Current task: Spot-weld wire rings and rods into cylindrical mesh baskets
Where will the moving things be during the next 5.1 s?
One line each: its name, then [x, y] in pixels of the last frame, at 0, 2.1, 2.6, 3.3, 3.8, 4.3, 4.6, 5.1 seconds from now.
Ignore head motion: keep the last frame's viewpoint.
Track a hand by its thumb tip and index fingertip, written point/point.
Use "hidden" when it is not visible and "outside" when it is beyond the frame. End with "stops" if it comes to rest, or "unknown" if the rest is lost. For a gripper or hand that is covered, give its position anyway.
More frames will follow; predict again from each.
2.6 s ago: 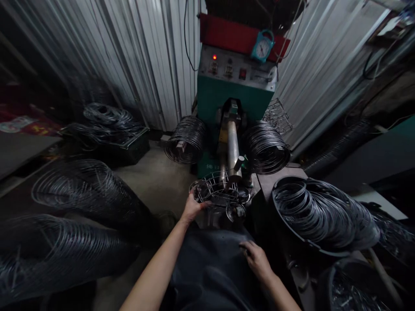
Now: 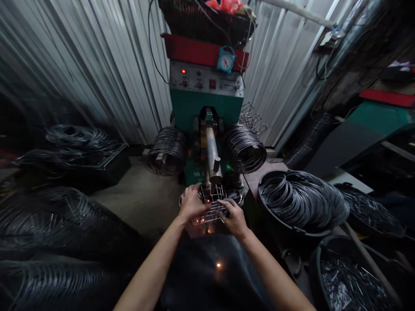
round wire mesh basket: [210, 206] hidden [214, 216] [196, 237] [119, 273] [146, 240] [147, 235] [148, 239]
wire grid basket frame: hidden hidden hidden [207, 205] [203, 221] [197, 218] [192, 216] [188, 218]

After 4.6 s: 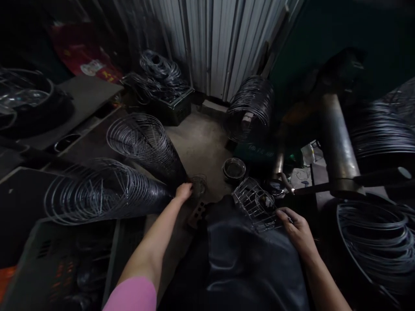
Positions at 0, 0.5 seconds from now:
left hand: [194, 191]/[192, 188] [201, 227]/[199, 224]
right hand: [277, 211]/[275, 216] [282, 220]/[277, 223]

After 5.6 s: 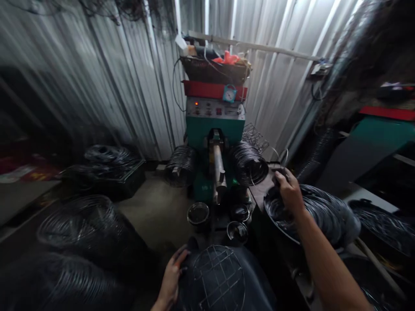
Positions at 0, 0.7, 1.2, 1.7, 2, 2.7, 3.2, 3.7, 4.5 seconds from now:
thin wire ring: [272, 168] [268, 237] [269, 217] [219, 275] [218, 285] [220, 279] [219, 281] stops
thin wire ring: hidden [179, 179] [163, 175] [211, 274] [168, 309] [174, 297] [179, 289] [179, 286] [172, 289]
left hand: [185, 252]/[187, 245] [182, 196]/[186, 194] [155, 180]/[152, 174] [186, 279]/[187, 272] [189, 278]/[191, 273] [195, 274]/[193, 262] [198, 277]/[195, 263] [197, 278]/[194, 264] outside/[192, 265]
right hand: [275, 175]/[270, 172] [279, 240]/[275, 238] [295, 240]/[289, 233] [246, 246]/[243, 248] [241, 259]/[241, 263] [243, 263]/[241, 257] [241, 263]/[237, 256] [243, 266]/[237, 256] [242, 273]/[236, 260]

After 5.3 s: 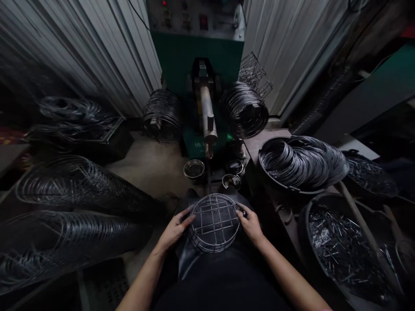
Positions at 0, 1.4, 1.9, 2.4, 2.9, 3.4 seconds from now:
wire grid basket frame: [215, 222] [216, 221] [220, 222] [225, 223] [215, 221] [215, 222]
thin wire ring: [215, 225] [216, 223] [220, 225] [224, 228] [215, 224] [215, 226]
thin wire ring: [213, 220] [173, 207] [200, 208] [226, 209] [215, 218] [215, 219]
left hand: [195, 214]/[196, 205] [179, 217]/[167, 196] unknown
right hand: [236, 210]/[233, 203] [244, 204]/[241, 199] unknown

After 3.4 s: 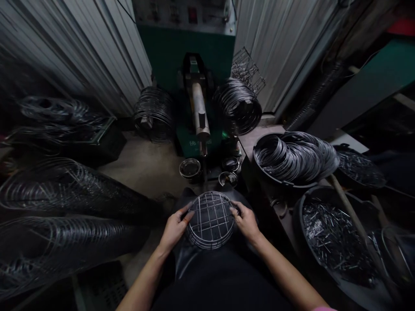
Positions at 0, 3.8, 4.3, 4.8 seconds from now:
wire grid basket frame: [211, 219] [221, 183] [213, 178] [213, 182]
left hand: [194, 211]/[193, 203] [216, 184]/[213, 168] [209, 188]/[207, 171] [207, 190]/[205, 172]
right hand: [232, 208]/[228, 201] [234, 199]/[233, 189] [218, 182]/[215, 181] [217, 186]/[210, 185]

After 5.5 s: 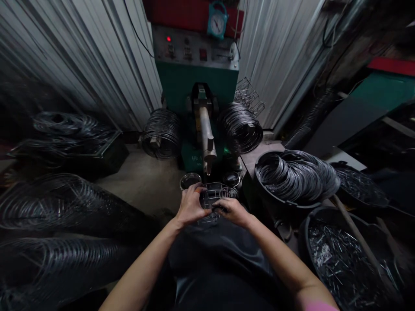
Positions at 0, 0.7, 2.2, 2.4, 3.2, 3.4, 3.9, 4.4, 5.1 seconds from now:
wire grid basket frame: [215, 202] [206, 190] [207, 180] [208, 184] [215, 200] [217, 198] [217, 203] [213, 200] [210, 196]
left hand: [208, 209]/[206, 190] [203, 192]/[202, 177] [205, 178]/[198, 163] unknown
right hand: [216, 210]/[211, 207] [213, 193]/[207, 191] [227, 181]/[228, 179] [237, 192]/[238, 192] [230, 210]/[226, 203] [226, 205]/[223, 201] [222, 210]/[216, 205] [218, 207]/[212, 204] [214, 203]/[209, 199]

